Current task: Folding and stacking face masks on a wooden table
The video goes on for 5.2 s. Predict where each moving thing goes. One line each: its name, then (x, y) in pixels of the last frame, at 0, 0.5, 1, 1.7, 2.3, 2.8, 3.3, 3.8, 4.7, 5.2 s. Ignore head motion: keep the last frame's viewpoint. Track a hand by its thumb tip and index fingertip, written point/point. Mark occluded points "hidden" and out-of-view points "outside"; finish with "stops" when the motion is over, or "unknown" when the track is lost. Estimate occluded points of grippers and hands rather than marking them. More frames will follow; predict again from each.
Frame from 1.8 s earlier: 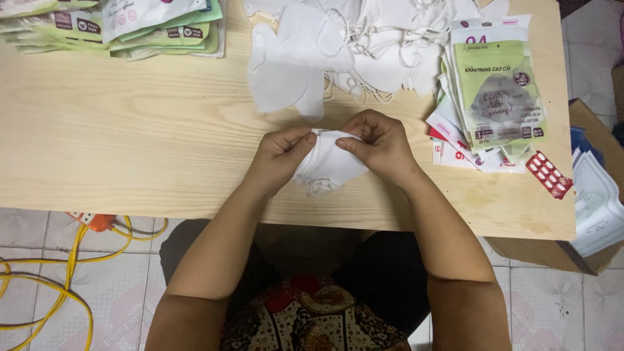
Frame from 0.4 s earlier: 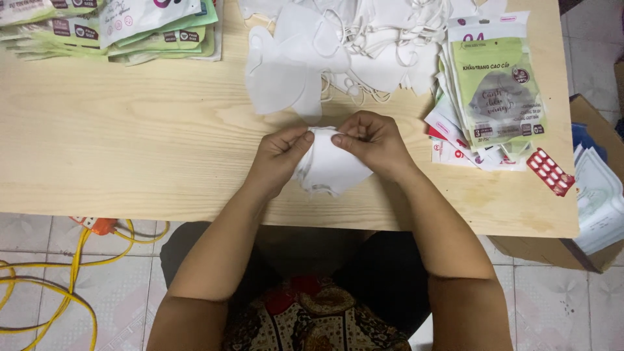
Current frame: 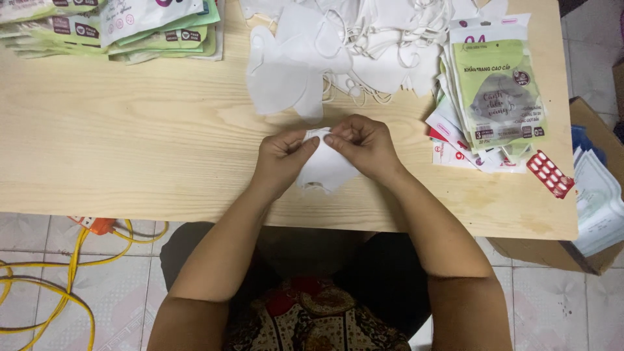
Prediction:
stack of folded white masks: (327, 163) (317, 147) (312, 145) (295, 135) (295, 135) (315, 157) (324, 165) (331, 174) (320, 157) (313, 152)
bunch of white masks with ear loops: (393, 35) (399, 31) (422, 15) (370, 113) (374, 109) stops
single white mask: hidden hidden hidden (369, 98) (366, 100) (326, 157) (330, 166) (334, 174) hidden hidden
single white mask: hidden hidden hidden hidden hidden hidden hidden (369, 100) (369, 100) (342, 160)
left hand: (316, 141)/(318, 134) (301, 128)/(293, 137) (293, 123)/(294, 130) (274, 114)/(274, 102) (275, 114)/(275, 101) (308, 134)/(312, 120) (314, 142)/(322, 130) (317, 142)/(332, 133) (303, 134)/(308, 121) (300, 138)/(305, 122)
right hand: (326, 142)/(330, 133) (393, 37)/outside (465, 5)/(470, 6) (382, 111)/(403, 78) (381, 108)/(392, 91) (330, 148)/(319, 129) (334, 146)/(324, 143) (328, 150)/(335, 135) (386, 116)/(403, 88) (344, 156)/(333, 149)

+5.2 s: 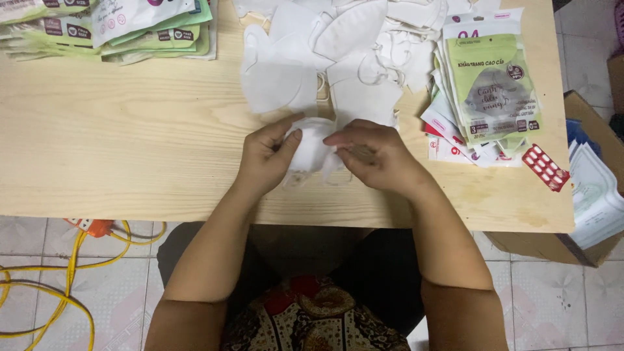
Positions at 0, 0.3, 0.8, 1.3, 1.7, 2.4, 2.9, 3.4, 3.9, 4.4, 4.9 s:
stack of folded white masks: (308, 148) (310, 156) (319, 172) (323, 175) (297, 135) (294, 130) (311, 157) (319, 165) (304, 138) (296, 133) (295, 126)
single white mask: (336, 156) (334, 166) (324, 172) (326, 175) hidden hidden hidden hidden hidden hidden hidden
single white mask: hidden hidden hidden hidden (361, 99) (356, 119) (327, 162) (325, 165) hidden hidden hidden
left hand: (295, 134)/(300, 119) (306, 139)/(313, 124) (312, 144)/(326, 132) (324, 157)/(334, 139) (277, 126)/(280, 105) (278, 124)/(281, 103) (306, 139)/(313, 120) (311, 146)/(319, 130) (287, 126)/(288, 108) (277, 123)/(277, 103) (278, 122)/(279, 104)
right hand: (338, 152)/(327, 145) (330, 147)/(320, 146) (321, 150)/(327, 141) (323, 145)/(330, 136) (379, 106)/(398, 77) (371, 117)/(360, 107) (325, 143)/(320, 140) (325, 141)/(329, 135) (376, 105)/(374, 98) (377, 114)/(397, 84) (381, 107)/(384, 93)

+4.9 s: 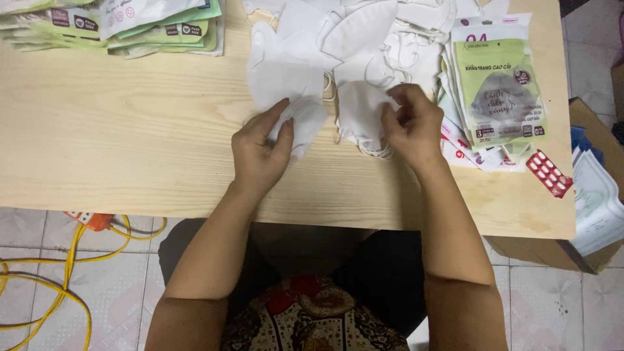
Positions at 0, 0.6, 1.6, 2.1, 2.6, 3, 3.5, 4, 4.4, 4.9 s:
stack of folded white masks: (302, 125) (321, 156) (331, 166) (308, 134) stops
single white mask: (365, 110) (327, 156) (333, 166) hidden hidden hidden hidden hidden hidden hidden
left hand: (285, 120)/(287, 102) (312, 138)/(315, 119) (324, 147)/(327, 131) (286, 119)/(284, 98) (282, 119)/(280, 100) (287, 121)/(285, 100) stops
right hand: (388, 108)/(392, 94) (338, 137)/(332, 128) (336, 139)/(339, 134) (384, 110)/(407, 79) (398, 101)/(401, 98) (389, 106)/(400, 83) (387, 108)/(401, 79) (385, 111)/(394, 87) (394, 98)/(396, 86) (406, 99)/(411, 102)

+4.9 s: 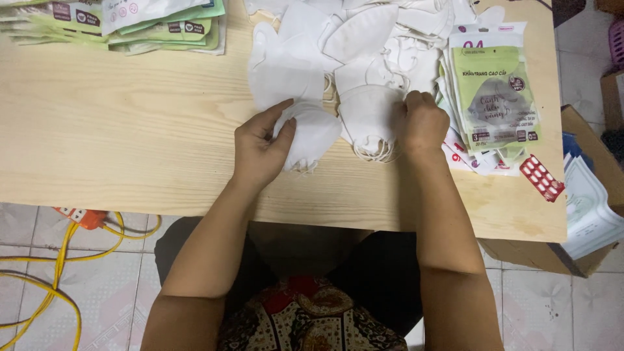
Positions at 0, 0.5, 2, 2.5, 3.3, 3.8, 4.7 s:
stack of folded white masks: (310, 136) (309, 136) (317, 156) (327, 160) (299, 138) (322, 157) (323, 151)
single white mask: (371, 112) (370, 112) (323, 154) (333, 160) hidden hidden hidden
left hand: (290, 122)/(291, 103) (290, 122)/(291, 103) (312, 137)/(317, 117) (316, 137)/(321, 120) (277, 113)/(271, 95) (287, 111)/(307, 124) (324, 132)/(328, 129)
right hand: (406, 104)/(411, 106) (408, 107)/(411, 110) (327, 150)/(329, 123) (341, 129)/(344, 128) (332, 142)/(313, 120) (328, 165)/(325, 151) (343, 138)/(327, 129)

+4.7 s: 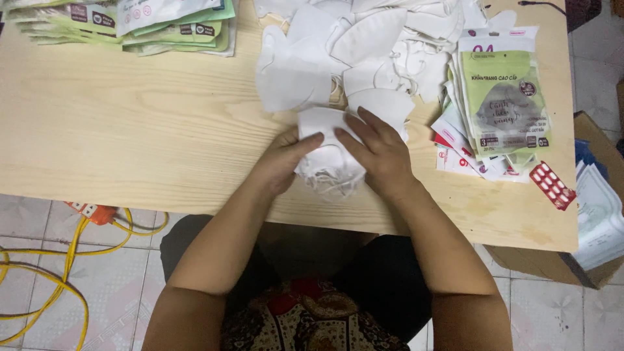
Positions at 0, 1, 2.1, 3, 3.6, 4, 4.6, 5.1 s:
stack of folded white masks: (328, 151) (309, 163) (313, 164) (314, 165) stops
left hand: (329, 133)/(333, 130) (288, 110)/(314, 124) (296, 111)/(313, 128) (298, 108)/(315, 125) stops
right hand: (348, 139)/(332, 130) (304, 186)/(315, 156) (329, 169)/(328, 141) (325, 167)/(321, 140) (322, 166)/(321, 143) (338, 155)/(335, 122) (333, 159)/(322, 136) (336, 154)/(331, 129)

